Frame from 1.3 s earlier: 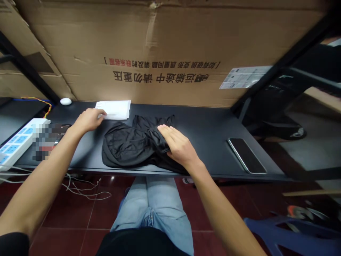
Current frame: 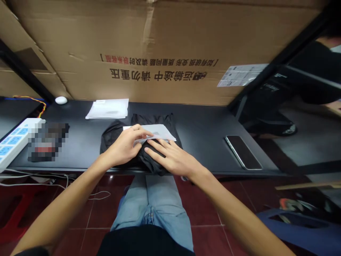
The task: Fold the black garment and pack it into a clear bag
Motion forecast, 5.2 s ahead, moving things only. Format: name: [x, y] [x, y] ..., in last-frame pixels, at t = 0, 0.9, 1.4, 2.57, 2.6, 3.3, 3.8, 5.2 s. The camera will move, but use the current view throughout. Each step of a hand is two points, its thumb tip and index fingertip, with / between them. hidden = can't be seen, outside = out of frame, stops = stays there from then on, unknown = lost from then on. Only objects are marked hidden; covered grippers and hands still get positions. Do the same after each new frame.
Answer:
black garment: [153, 158] [150, 145] [148, 143] [143, 141] [143, 141] hidden hidden hidden
frosted clear plastic bag: [150, 132] [154, 126] [150, 127] [145, 128] [144, 128] [147, 128] [147, 129] [143, 129]
left hand: [140, 142]/[154, 137] [138, 138]/[144, 130] [138, 139]/[146, 131] [132, 131]/[128, 122] [129, 129]/[125, 121] [135, 137]/[128, 143] [137, 135]/[128, 142] [128, 129]/[123, 141]
right hand: [159, 155]/[146, 150] [165, 141]/[153, 132] [160, 145]/[145, 134] [147, 136]/[146, 133] [147, 135]/[144, 129] [133, 144]/[135, 143] [135, 143]/[137, 144] [167, 138]/[164, 135]

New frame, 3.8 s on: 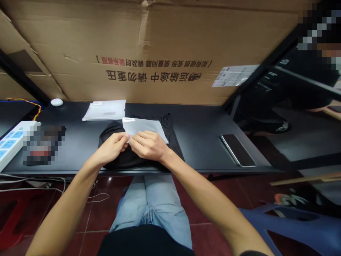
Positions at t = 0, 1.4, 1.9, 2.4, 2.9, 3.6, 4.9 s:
frosted clear plastic bag: [144, 129] [140, 130] [181, 102] [195, 110] stops
black garment: [136, 158] [136, 158] [136, 158] [136, 158] [140, 139] [141, 141] [146, 151]
left hand: [135, 136]/[126, 144] [126, 130]/[121, 142] [140, 148]/[145, 143] [140, 151]/[145, 143] [137, 121]/[137, 117] [134, 116]/[134, 116] [129, 140]/[134, 142]
right hand: [133, 143]/[135, 145] [165, 138]/[162, 135] [194, 112]/[184, 94] [186, 116]/[191, 106] [166, 114]/[168, 107] [171, 116]/[172, 116] [180, 142]/[170, 140]

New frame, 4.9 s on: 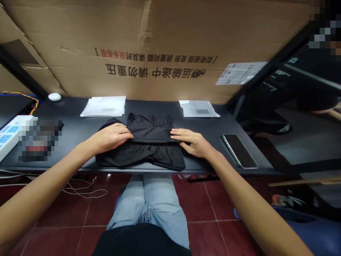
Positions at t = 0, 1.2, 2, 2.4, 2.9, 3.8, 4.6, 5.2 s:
black garment: [145, 150] [144, 151] [141, 153] [141, 152] [142, 136] [139, 134] [139, 133] [150, 133]
left hand: [127, 138]/[133, 139] [114, 170]/[126, 148] [102, 148]/[104, 144] [102, 150]/[104, 146] [104, 131]/[103, 130] [106, 130]/[98, 131] [102, 125]/[97, 126] [143, 125]/[138, 125]
right hand: [180, 141]/[170, 138] [177, 176]/[168, 146] [179, 166]/[174, 157] [180, 155]/[175, 156] [179, 129]/[186, 138] [170, 127]/[172, 117] [120, 150]/[126, 132] [148, 143]/[142, 136]

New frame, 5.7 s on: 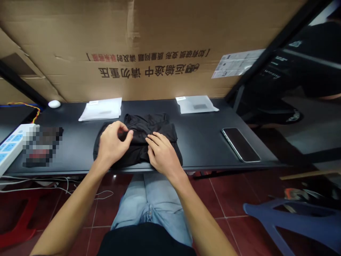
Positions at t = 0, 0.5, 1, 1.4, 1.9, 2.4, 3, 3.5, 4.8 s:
black garment: [147, 136] [147, 133] [147, 134] [152, 135] [151, 137] [151, 137] [152, 139] [154, 142] [178, 130]
frosted clear plastic bag: [102, 109] [102, 109] [102, 109] [102, 109] [102, 109] [102, 109] [102, 109] [102, 109] [134, 132]
left hand: [131, 132]/[127, 133] [133, 137]/[124, 141] [139, 135]/[130, 135] [148, 138]/[142, 139] [147, 140]/[143, 137] [148, 136]/[139, 138] [152, 134]/[142, 132] [123, 125]/[122, 121] [126, 139]/[130, 138]
right hand: [151, 146]/[143, 136] [139, 150]/[142, 136] [125, 161]/[127, 141] [156, 147]/[150, 141] [158, 145]/[151, 137] [164, 147]/[155, 140] [162, 151]/[158, 141] [163, 149]/[153, 149] [180, 136]/[179, 117]

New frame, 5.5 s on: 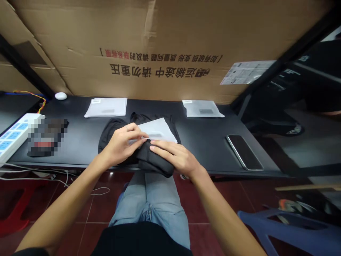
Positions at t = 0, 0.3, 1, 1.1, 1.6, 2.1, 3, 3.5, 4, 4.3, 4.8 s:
black garment: [155, 158] [152, 145] [151, 145] [151, 145] [152, 145] hidden hidden hidden hidden hidden hidden
frosted clear plastic bag: [155, 132] [154, 128] [154, 130] [154, 131] [152, 133] [154, 136] [154, 134] [152, 132] [147, 131] [142, 130] [145, 131]
left hand: [145, 139]/[150, 138] [136, 136]/[144, 130] [141, 138]/[149, 133] [141, 140]/[149, 134] [144, 142]/[143, 130] [134, 141]/[130, 146] [139, 139]/[132, 147] [137, 136]/[130, 145] [134, 133]/[127, 142] [126, 126]/[115, 136] [135, 126]/[135, 139]
right hand: [162, 154]/[148, 147] [164, 145]/[150, 132] [160, 142]/[152, 127] [159, 144]/[153, 130] [159, 146]/[161, 148] [145, 141]/[143, 127] [138, 149]/[139, 148] [143, 147]/[144, 148] [154, 145]/[154, 147] [166, 142]/[166, 145] [160, 143]/[161, 124]

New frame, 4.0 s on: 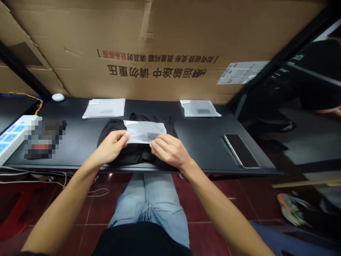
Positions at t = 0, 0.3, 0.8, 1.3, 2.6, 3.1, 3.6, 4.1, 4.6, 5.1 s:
frosted clear plastic bag: [145, 132] [140, 130] [143, 131] [186, 100] [200, 106] stops
black garment: [140, 151] [140, 151] [140, 151] [140, 151] [140, 151] [145, 141] [144, 146] [145, 150] stops
left hand: [133, 133]/[125, 142] [124, 126]/[113, 136] [133, 126]/[133, 140] [144, 140]/[146, 132] [138, 130]/[135, 124] [134, 116]/[133, 113] [127, 130]/[134, 126] [128, 138]/[136, 136] [127, 140]/[136, 131] [116, 170]/[128, 149]
right hand: [152, 145]/[152, 147] [165, 142]/[165, 145] [158, 143]/[159, 125] [197, 112]/[189, 91] [180, 114]/[180, 103] [169, 117]/[170, 116] [179, 134]/[181, 131] [175, 144]/[168, 138] [167, 149]/[162, 131] [176, 172]/[167, 152]

